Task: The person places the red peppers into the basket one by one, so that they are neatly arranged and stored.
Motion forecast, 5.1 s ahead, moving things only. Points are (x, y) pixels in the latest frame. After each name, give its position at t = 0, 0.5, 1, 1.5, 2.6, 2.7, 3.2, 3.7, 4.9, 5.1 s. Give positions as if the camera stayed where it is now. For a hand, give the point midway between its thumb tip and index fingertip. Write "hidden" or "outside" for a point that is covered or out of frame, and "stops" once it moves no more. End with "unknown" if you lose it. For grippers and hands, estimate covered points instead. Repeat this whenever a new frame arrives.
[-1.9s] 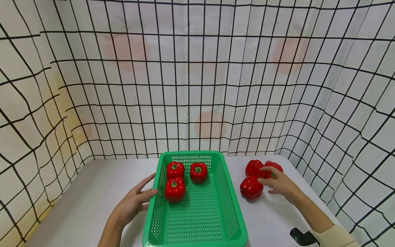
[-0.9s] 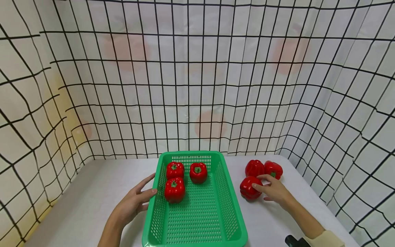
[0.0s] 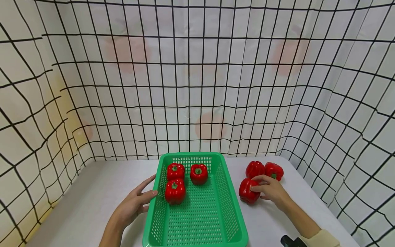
red bell pepper: (249, 191) (249, 192) (248, 193) (249, 198) (249, 203) (249, 203) (249, 202) (252, 192) (223, 169) (219, 170)
right hand: (255, 184) (254, 186) (253, 185) (251, 188) (251, 194) (251, 196) (250, 195) (254, 187) (225, 164) (221, 165)

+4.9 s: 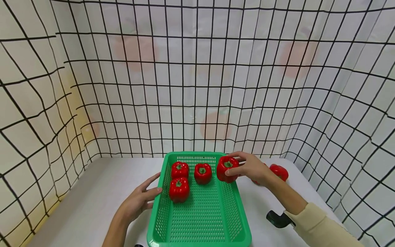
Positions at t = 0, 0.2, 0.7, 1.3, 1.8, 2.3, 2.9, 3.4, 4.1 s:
red bell pepper: (228, 169) (224, 170) (213, 178) (207, 186) (205, 188) (204, 190) (205, 190) (207, 190) (208, 191)
right hand: (230, 164) (225, 165) (214, 174) (207, 182) (206, 185) (204, 187) (205, 187) (207, 188) (215, 178)

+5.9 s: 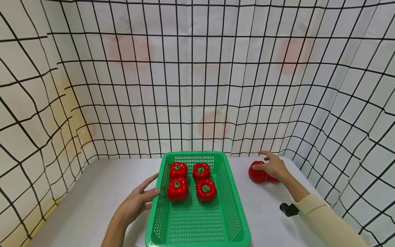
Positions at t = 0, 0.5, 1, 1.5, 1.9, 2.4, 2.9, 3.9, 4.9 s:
red bell pepper: (258, 172) (257, 171) (256, 170) (255, 171) (249, 170) (238, 166) (239, 166) (243, 169) (250, 176)
right hand: (259, 159) (258, 163) (258, 163) (258, 163) (256, 167) (249, 167) (242, 161) (246, 165) (251, 172)

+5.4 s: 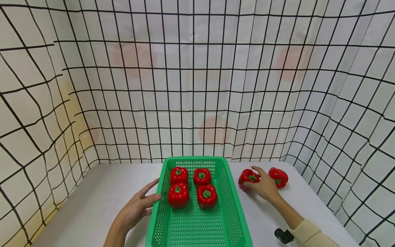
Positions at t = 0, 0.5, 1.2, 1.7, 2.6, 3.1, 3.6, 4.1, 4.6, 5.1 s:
red bell pepper: (249, 180) (247, 179) (250, 177) (248, 168) (226, 165) (208, 175) (192, 190) (183, 209) (177, 217) (178, 218)
right hand: (251, 175) (250, 175) (251, 173) (249, 165) (227, 160) (208, 171) (191, 189) (183, 207) (178, 215) (179, 215)

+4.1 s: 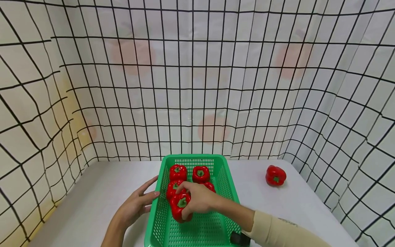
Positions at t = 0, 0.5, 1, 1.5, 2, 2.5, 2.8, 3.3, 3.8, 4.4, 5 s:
red bell pepper: (181, 207) (176, 214) (177, 215) (178, 217) (180, 216) stops
right hand: (182, 205) (177, 213) (178, 213) (180, 213) (182, 213) (192, 193) (213, 176) (248, 160) (268, 167) (274, 175) (273, 175)

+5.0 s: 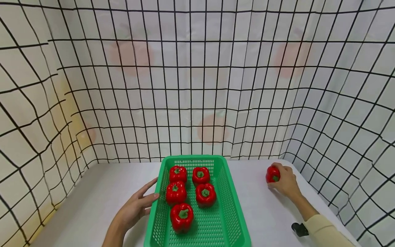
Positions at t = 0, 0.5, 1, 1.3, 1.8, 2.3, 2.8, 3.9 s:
red bell pepper: (273, 175) (272, 175) (273, 172) (272, 167) (258, 164) (245, 161) (223, 186) (209, 215)
right hand: (273, 175) (274, 175) (275, 171) (274, 166) (260, 163) (247, 160) (225, 184) (210, 212)

